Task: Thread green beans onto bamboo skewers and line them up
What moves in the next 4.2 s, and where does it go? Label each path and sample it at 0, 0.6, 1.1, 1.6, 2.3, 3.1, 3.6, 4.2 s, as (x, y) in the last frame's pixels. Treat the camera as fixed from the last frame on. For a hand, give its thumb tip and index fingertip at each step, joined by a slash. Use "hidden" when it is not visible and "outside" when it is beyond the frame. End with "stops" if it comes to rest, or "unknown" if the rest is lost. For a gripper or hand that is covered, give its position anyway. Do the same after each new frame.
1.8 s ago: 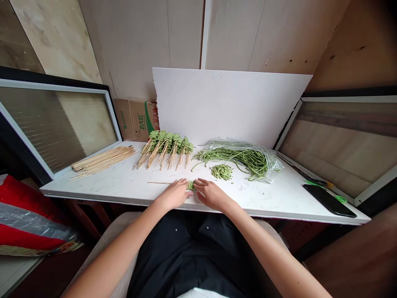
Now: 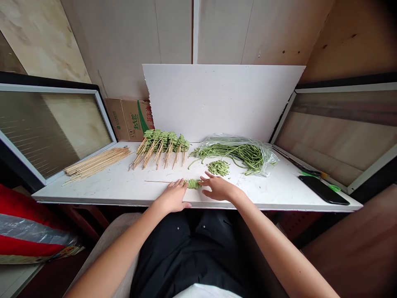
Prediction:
left hand: (190, 206)/(190, 183) (195, 208)/(194, 181) (197, 205)/(197, 184) (197, 204)/(198, 186) (197, 204)/(199, 187) (197, 205)/(199, 185) (157, 181)/(159, 183) (155, 189)/(156, 189)
right hand: (203, 193)/(197, 184) (197, 208)/(196, 186) (198, 199)/(196, 187) (197, 202)/(197, 186) (194, 206)/(194, 185) (201, 199)/(201, 185) (200, 184)/(201, 173) (210, 170)/(207, 169)

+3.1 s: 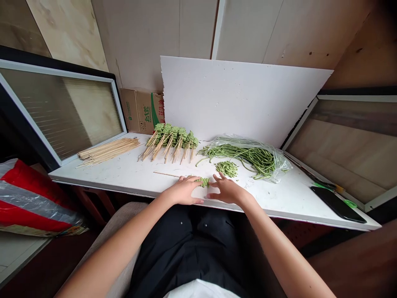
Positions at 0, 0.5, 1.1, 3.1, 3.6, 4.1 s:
bamboo skewer threaded with green bean pieces: (200, 181) (193, 180) (194, 181) (156, 133) (155, 134) hidden
left hand: (203, 203)/(206, 183) (165, 175)/(166, 176) (162, 183)/(163, 182) (145, 152)/(142, 148) (145, 153)/(145, 150) unknown
right hand: (207, 197)/(208, 183) (208, 183)/(209, 172) (219, 170)/(215, 168) (206, 179)/(206, 177) stops

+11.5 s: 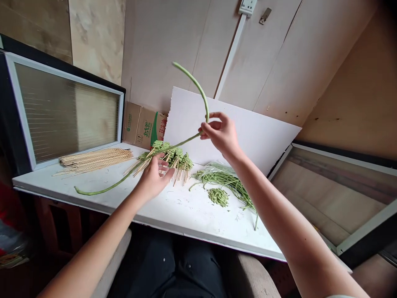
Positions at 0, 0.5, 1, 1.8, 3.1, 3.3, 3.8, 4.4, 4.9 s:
long green bean: (171, 148) (169, 194) (167, 212) (146, 216) (145, 216) (142, 216) (140, 214) (148, 210) (151, 205)
left hand: (175, 168)/(167, 156) (167, 170)/(163, 176) (196, 208)/(187, 215) (202, 200)/(200, 201) (202, 200)/(202, 202) (195, 193)/(196, 191) (195, 197)/(195, 191) (198, 202)/(197, 199) (201, 204)/(200, 206)
right hand: (199, 121)/(202, 120) (209, 177)/(205, 186) (207, 190)/(205, 195) (205, 200)/(204, 196) (208, 196)/(206, 197) (214, 192)/(213, 191) (220, 191)/(220, 191) (201, 205)/(199, 195) (203, 201)/(201, 202)

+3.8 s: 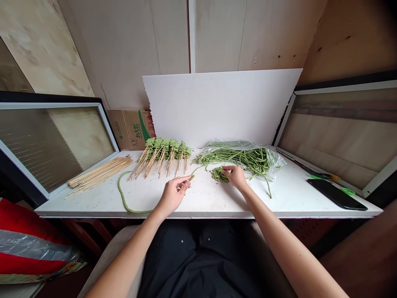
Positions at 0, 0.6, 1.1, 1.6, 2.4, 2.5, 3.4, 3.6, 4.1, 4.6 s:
long green bean: (140, 212) (145, 207) (145, 202) (146, 203) (148, 203) (147, 202) (148, 200) (145, 204) (144, 200) (144, 198)
left hand: (191, 182)/(192, 176) (195, 186)/(195, 183) (197, 187)/(197, 189) (193, 181)/(195, 181) (196, 189)/(194, 184) (194, 187)/(192, 185) (197, 188)/(197, 193) stops
right hand: (222, 169)/(222, 168) (196, 189)/(194, 180) (196, 184)/(196, 186) (198, 182)/(198, 181) (197, 182)/(198, 184) (198, 183)/(199, 183) (197, 187)/(196, 187) stops

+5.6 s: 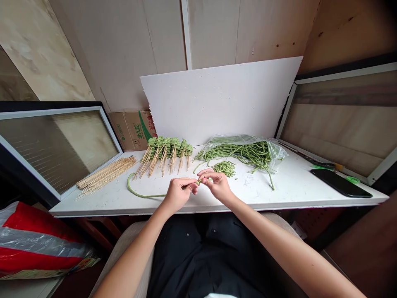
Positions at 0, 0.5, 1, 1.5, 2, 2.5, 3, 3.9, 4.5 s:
left hand: (197, 182)/(199, 190) (188, 175)/(189, 175) (188, 179)/(193, 174) (188, 181)/(193, 175) (195, 186)/(195, 180) (197, 185)/(199, 187) (198, 184)/(200, 189) (198, 183)/(198, 193) (195, 182)/(195, 192)
right hand: (199, 179)/(199, 182) (214, 166)/(215, 166) (214, 175)/(210, 173) (212, 178)/(210, 175) (198, 183)/(197, 181) (197, 184)/(196, 184) (198, 183)/(198, 184) (198, 180)/(199, 185) (202, 181)/(196, 182)

